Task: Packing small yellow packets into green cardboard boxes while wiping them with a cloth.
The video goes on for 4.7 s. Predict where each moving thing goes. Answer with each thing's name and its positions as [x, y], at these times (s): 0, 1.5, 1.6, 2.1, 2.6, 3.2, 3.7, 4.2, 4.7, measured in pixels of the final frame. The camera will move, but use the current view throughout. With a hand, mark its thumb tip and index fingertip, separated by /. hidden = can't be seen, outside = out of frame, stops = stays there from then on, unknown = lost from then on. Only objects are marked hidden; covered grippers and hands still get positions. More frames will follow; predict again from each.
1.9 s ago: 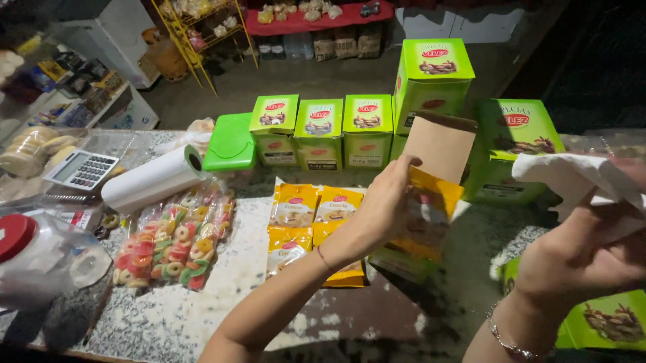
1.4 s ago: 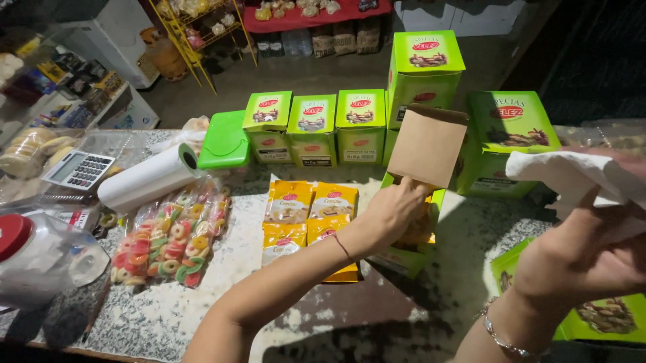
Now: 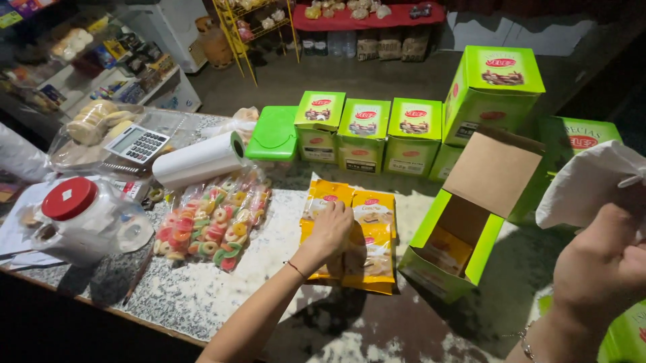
white wiping cloth: [591, 184] [429, 161] [407, 162] [395, 169] [401, 160] [452, 146] [381, 165] [384, 164] [417, 152]
yellow Comino packet: [326, 204] [402, 187] [397, 190] [389, 177] [376, 193] [395, 187] [397, 175] [398, 176] [386, 186]
left hand: [361, 248]/[346, 220] [369, 146]/[376, 164] [369, 145]/[370, 167] [348, 137]/[401, 137] [371, 141]/[384, 175] [356, 140]/[397, 139] [338, 139]/[405, 137] [351, 141]/[408, 136] [360, 130]/[401, 138]
right hand: [629, 206]/[612, 207] [442, 175]/[442, 157] [412, 188]/[411, 158] [378, 204]/[366, 165] [394, 193]/[380, 149] [465, 171]/[458, 137] [376, 206]/[368, 161] [389, 198]/[374, 160] [401, 179]/[407, 148]

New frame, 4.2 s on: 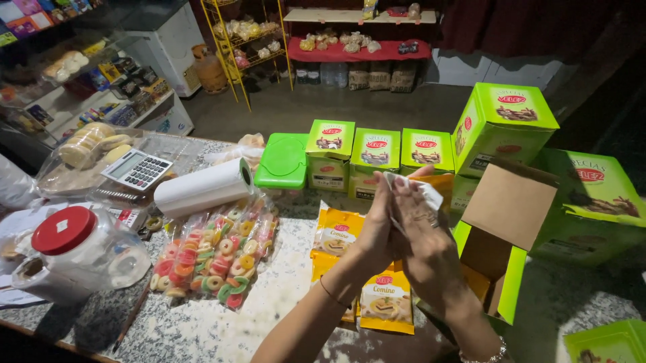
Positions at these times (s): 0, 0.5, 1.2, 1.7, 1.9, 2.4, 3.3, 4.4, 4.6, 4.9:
white wiping cloth: [412, 196] [442, 184] [417, 195] [395, 208] [410, 198] [426, 205] [395, 213] [382, 232] [395, 228] [408, 221]
yellow Comino packet: [424, 208] [411, 218] [400, 200] [394, 197] [390, 202] [391, 201] [397, 189] [389, 186] stops
left hand: [383, 173]/[435, 168] [393, 162]/[427, 170] [371, 167]/[412, 157] [358, 162]/[395, 145] [356, 162]/[394, 147] [345, 160]/[382, 148] [366, 166]/[420, 179] [354, 162]/[394, 170] [351, 162]/[412, 168] [352, 163]/[410, 164]
right hand: [415, 231]/[404, 193] [425, 211]/[431, 180] [416, 234]/[410, 185] [422, 247]/[382, 207] [439, 237]/[405, 195] [419, 221]/[418, 193] [409, 242]/[381, 216] [381, 252]/[369, 240] [393, 253]/[388, 235] [409, 248]/[402, 229]

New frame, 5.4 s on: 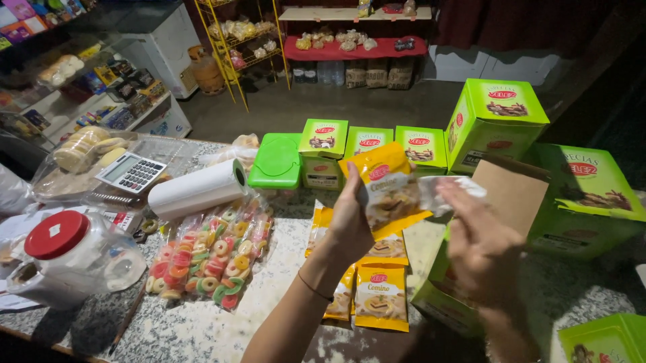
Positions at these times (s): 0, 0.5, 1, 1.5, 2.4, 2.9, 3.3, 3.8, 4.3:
white wiping cloth: [449, 192] [414, 194] [449, 213] [453, 213] [392, 212] [430, 193] [413, 200] [431, 192] [392, 209]
yellow Comino packet: [387, 190] [391, 189] [413, 185] [399, 190] [410, 192] [402, 194] [431, 201] [402, 203] [408, 190]
left hand: [352, 163]/[404, 166] [363, 167]/[414, 164] [405, 185]/[377, 147] [392, 178]/[398, 178] [347, 164]/[415, 152] [374, 180]/[446, 194] [368, 176]/[433, 170] [375, 182]/[421, 188] [350, 167]/[401, 202]
right hand: [457, 213]/[447, 192] [377, 234]/[413, 175] [422, 211]/[430, 200] [423, 201]/[435, 201] [394, 239]/[380, 201] [397, 244]/[422, 174] [384, 257]/[395, 186] [396, 234]/[427, 171] [361, 258]/[380, 198]

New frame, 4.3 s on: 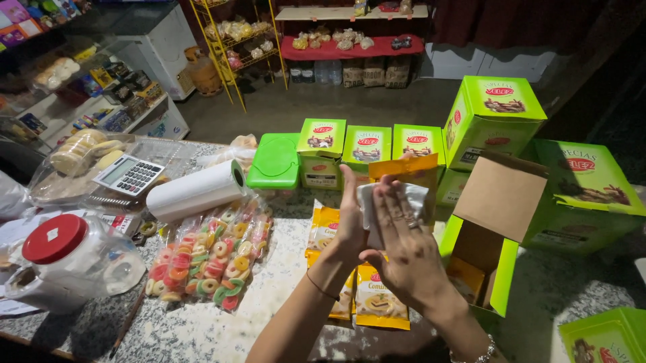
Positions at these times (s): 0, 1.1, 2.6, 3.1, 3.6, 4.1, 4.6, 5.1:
white wiping cloth: [390, 207] [431, 193] [367, 223] [424, 203] [443, 217] [509, 206] [604, 222] [611, 226]
yellow Comino packet: [406, 188] [390, 185] [371, 175] [380, 186] [417, 185] [428, 198] [485, 258] [475, 267]
left hand: [347, 166]/[399, 200] [374, 164]/[398, 167] [326, 153]/[389, 147] [335, 164]/[388, 152] [418, 186]/[394, 146] [410, 193]/[390, 153] [464, 260]/[480, 227] [472, 269]/[478, 245]
right hand: [359, 256]/[377, 196] [396, 213]/[418, 243] [373, 237]/[363, 212] [422, 220]/[423, 187] [418, 215]/[418, 211] [490, 209]/[499, 204] [574, 207]/[608, 211] [575, 211]/[608, 211]

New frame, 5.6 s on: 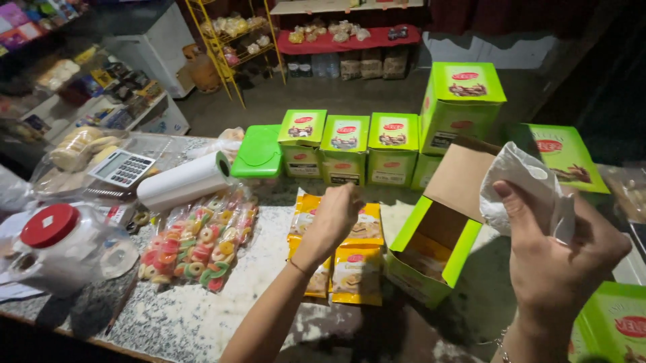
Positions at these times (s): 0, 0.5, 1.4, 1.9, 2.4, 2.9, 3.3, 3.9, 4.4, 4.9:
white wiping cloth: [525, 192] [499, 187] [422, 173] [357, 189] [387, 171] [355, 187] [374, 168] [374, 169] [421, 159] [361, 184]
yellow Comino packet: [362, 224] [361, 218] [379, 181] [361, 178] [372, 194] [370, 183] [351, 184] [349, 190] [369, 193] [354, 178]
left hand: [363, 203]/[363, 209] [358, 230]/[353, 211] [380, 187]/[375, 168] [315, 162]/[371, 173] [350, 166]/[388, 185] [323, 166]/[373, 181] [331, 165]/[388, 190] [341, 165]/[355, 208] [344, 164]/[374, 162] [329, 160]/[366, 169]
right hand: [498, 181]/[527, 195] [477, 181]/[501, 176] [433, 187]/[424, 157] [364, 223]/[340, 176] [404, 202]/[396, 155] [364, 237]/[340, 173] [351, 200]/[369, 155] [362, 199]/[368, 156] [437, 181]/[438, 146] [357, 224]/[347, 170]

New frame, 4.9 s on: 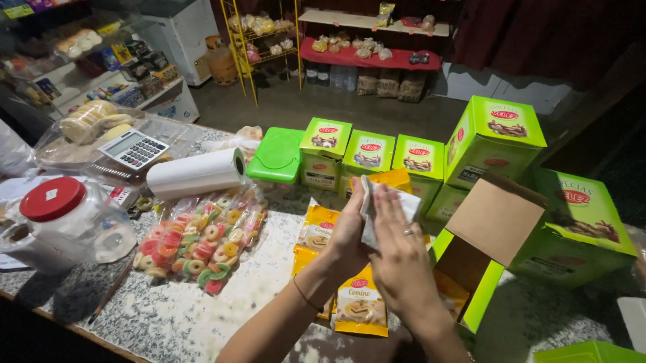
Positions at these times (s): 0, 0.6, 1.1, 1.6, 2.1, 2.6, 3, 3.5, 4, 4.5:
white wiping cloth: [388, 210] [398, 207] [415, 198] [371, 204] [374, 205] [400, 206] [431, 244] [395, 223] [381, 222] [451, 211]
yellow Comino packet: [389, 205] [378, 210] [378, 208] [377, 206] [360, 192] [352, 193] [358, 195] [366, 204] [368, 204] [406, 209]
left hand: [359, 179]/[396, 195] [352, 176]/[397, 190] [341, 174]/[390, 178] [332, 172]/[372, 176] [327, 168]/[381, 177] [318, 164]/[369, 165] [320, 164]/[367, 171] [337, 173]/[379, 185] [350, 178]/[387, 200] [400, 203]/[403, 183]
right hand: [377, 251]/[376, 193] [425, 249]/[396, 191] [420, 241]/[412, 190] [368, 273]/[350, 219] [388, 274]/[359, 215] [420, 250]/[388, 212] [492, 273]/[447, 222] [401, 255]/[380, 208] [404, 256]/[383, 200] [419, 219]/[428, 201]

